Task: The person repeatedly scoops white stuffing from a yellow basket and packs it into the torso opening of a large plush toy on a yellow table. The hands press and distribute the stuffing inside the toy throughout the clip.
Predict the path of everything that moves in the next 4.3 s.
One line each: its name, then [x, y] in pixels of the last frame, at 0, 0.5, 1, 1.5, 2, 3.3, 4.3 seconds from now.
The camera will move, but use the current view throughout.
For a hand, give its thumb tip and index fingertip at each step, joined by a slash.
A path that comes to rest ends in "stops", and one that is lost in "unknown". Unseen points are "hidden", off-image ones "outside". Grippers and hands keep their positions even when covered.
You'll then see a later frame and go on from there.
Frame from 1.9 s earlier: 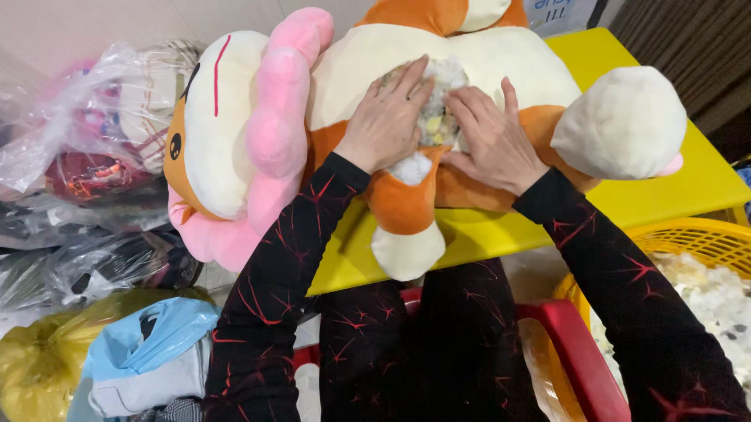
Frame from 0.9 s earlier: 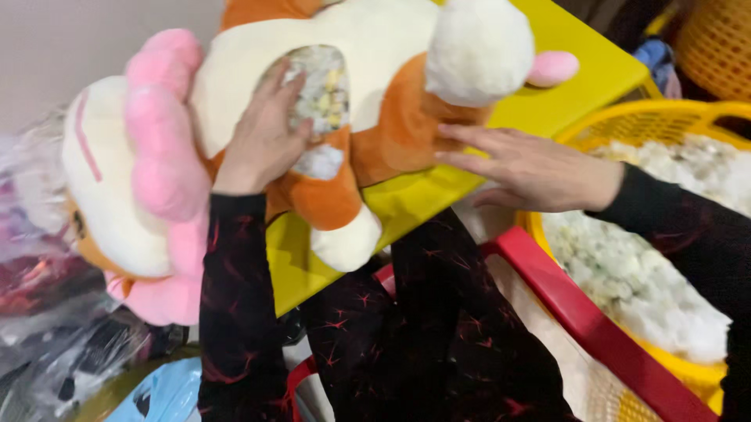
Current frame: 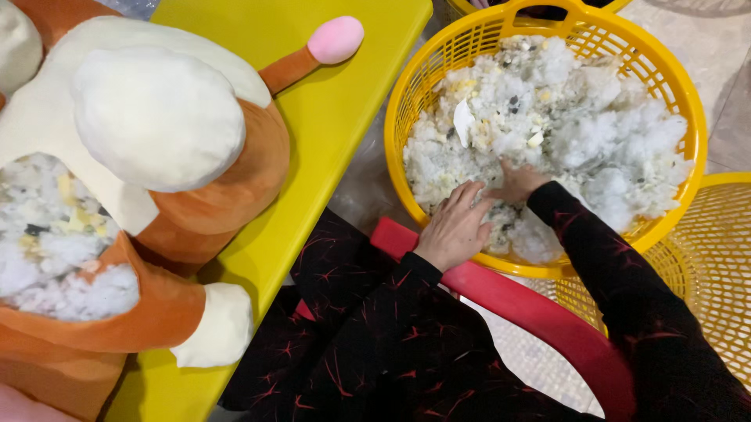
large plush lion toy: [70, 217] [70, 217] [70, 217] [70, 217] [83, 183] [76, 196] [44, 217]
handful of white stuffing: hidden [498, 199] [482, 172] [362, 200] outside hidden hidden
left hand: [487, 228]/[489, 201] [478, 211]/[473, 182] [427, 160]/[447, 138] [367, 216]/[353, 177] outside [46, 365]/outside [8, 341]/outside
right hand: [486, 197]/[503, 159] [507, 184]/[502, 173] [505, 171]/[500, 119] [397, 219]/[362, 164] [19, 222]/outside [144, 267]/[30, 250] [91, 270]/[14, 270]

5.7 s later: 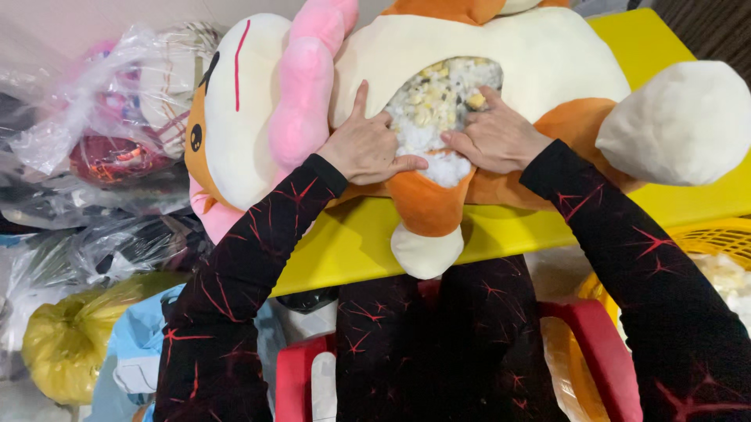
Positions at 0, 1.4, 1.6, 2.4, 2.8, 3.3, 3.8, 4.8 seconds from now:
large plush lion toy: [422, 117] [428, 129] [428, 129] [431, 121] [433, 123] [449, 116] [443, 112] [424, 116]
left hand: [424, 163]/[378, 153] [409, 187]/[408, 154] [440, 262]/[433, 236] [519, 193]/[542, 191] [560, 231]/[564, 230] [563, 89]/[550, 18] [550, 73]/[534, 36] [450, 22]/[437, 10]
right hand: [447, 136]/[476, 152] [535, 214]/[533, 194] [591, 225]/[609, 208] [638, 140]/[594, 140] [622, 143]/[605, 153] [595, 96]/[583, 79] [591, 99]/[600, 70] outside

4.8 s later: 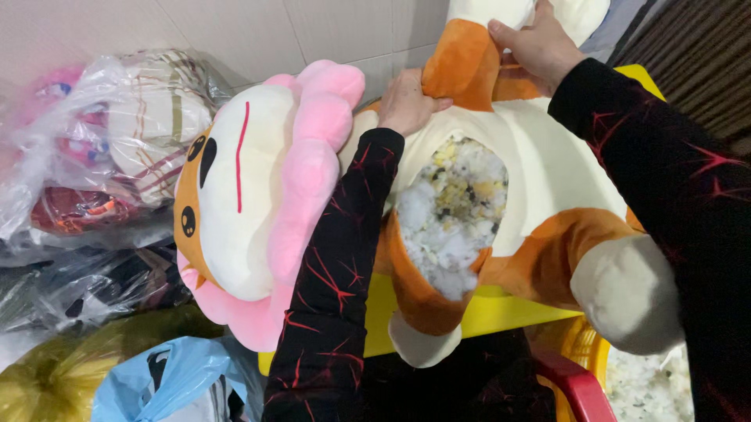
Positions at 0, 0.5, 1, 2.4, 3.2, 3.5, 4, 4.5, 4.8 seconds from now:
large plush lion toy: [422, 193] [425, 214] [424, 204] [435, 206] [435, 214] [439, 201] [418, 205] stops
left hand: [451, 101]/[437, 84] [428, 86]/[403, 61] [425, 132]/[416, 94] [419, 163]/[424, 88] [453, 223]/[452, 185] [423, 207]/[397, 206] [468, 249]/[491, 221] outside outside
right hand: [498, 33]/outside [475, 129]/[502, 59] [445, 134]/[467, 82] [473, 159]/[501, 106] [477, 214]/[477, 188] [507, 196]/[535, 204] [542, 305]/[535, 277] outside outside

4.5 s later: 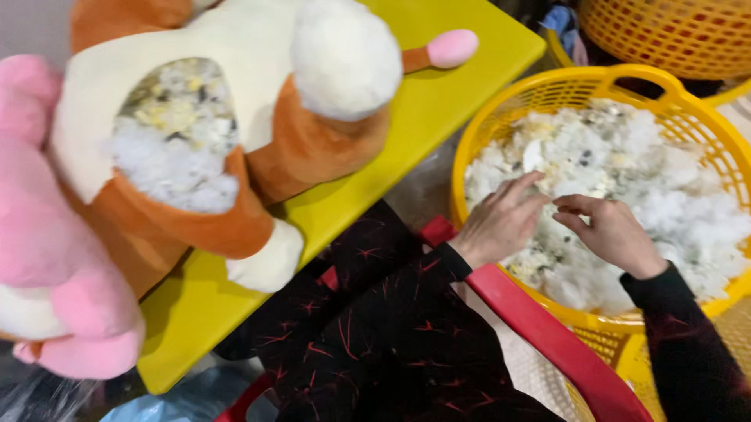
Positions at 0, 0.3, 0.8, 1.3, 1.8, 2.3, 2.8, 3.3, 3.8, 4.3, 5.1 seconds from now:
large plush lion toy: [170, 147] [170, 147] [170, 147] [170, 147] [170, 147] [170, 147] [170, 147] [170, 147] [143, 146] [202, 133] [142, 140]
handful of white stuffing: hidden hidden hidden [567, 244] [597, 223] [595, 223] [515, 151] [99, 115] [59, 127] [160, 108] [60, 101]
left hand: [536, 214]/[547, 195] [530, 224]/[530, 210] [519, 219]/[515, 210] [550, 249]/[551, 214] [586, 246]/[578, 197] [563, 202]/[562, 200] [422, 186]/[422, 160] [94, 138]/[75, 123] [70, 175]/outside [172, 155]/[151, 135] [4, 108]/outside
right hand: [557, 218]/[557, 204] [534, 271]/[533, 237] [560, 293]/[559, 255] [590, 251]/[585, 237] [591, 242]/[615, 206] [635, 243]/[639, 246] [592, 193]/[574, 179] [113, 91]/[99, 74] [146, 156]/[114, 136] [206, 137]/[207, 128] [108, 76]/[107, 49]

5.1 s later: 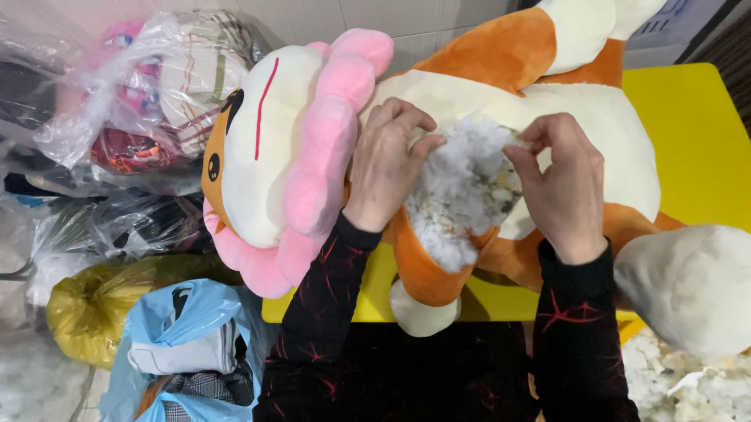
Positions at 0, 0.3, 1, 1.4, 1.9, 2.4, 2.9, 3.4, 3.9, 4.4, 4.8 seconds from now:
large plush lion toy: [440, 170] [442, 179] [446, 167] [447, 177] [440, 168] [445, 157] [440, 169] [451, 153] [439, 164] [451, 155] [458, 155]
left hand: [437, 140]/[430, 132] [443, 217]/[452, 170] [447, 200]/[439, 157] [456, 206]/[473, 151] [477, 192]/[456, 137] [462, 178]/[454, 125] [460, 215]/[461, 163] [425, 161]/[417, 140] [448, 174]/[450, 162] [459, 168]/[451, 154] [442, 167]/[434, 154]
right hand: [510, 152]/[531, 136] [454, 212]/[460, 164] [468, 190]/[485, 164] [488, 184]/[492, 152] [463, 181]/[484, 138] [481, 165]/[503, 127] [474, 188]/[477, 156] [527, 160]/[533, 160] [490, 169]/[491, 161] [475, 170]/[488, 149] [509, 167]/[522, 147]

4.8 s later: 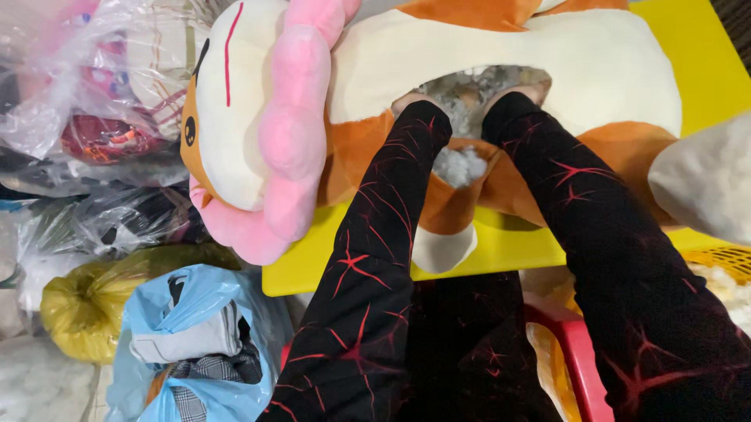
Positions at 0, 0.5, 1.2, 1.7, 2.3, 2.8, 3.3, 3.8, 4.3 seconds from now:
large plush lion toy: [440, 111] [425, 104] [434, 103] [434, 103] [434, 103] [434, 103] [434, 103] [447, 102] [453, 103]
handful of white stuffing: hidden hidden hidden [693, 385] outside outside [490, 92] [482, 79] [488, 89]
left hand: [425, 122]/[416, 111] [438, 124]/[433, 113] outside [693, 387]/[710, 365] outside outside [481, 80]/[478, 55] [461, 95]/[467, 60] [448, 95]/[472, 54]
right hand: [492, 117]/[503, 96] [461, 134]/[458, 88] outside [691, 388]/[704, 378] outside [750, 409]/outside [495, 107]/[500, 72] [497, 88]/[502, 65] [506, 119]/[515, 72]

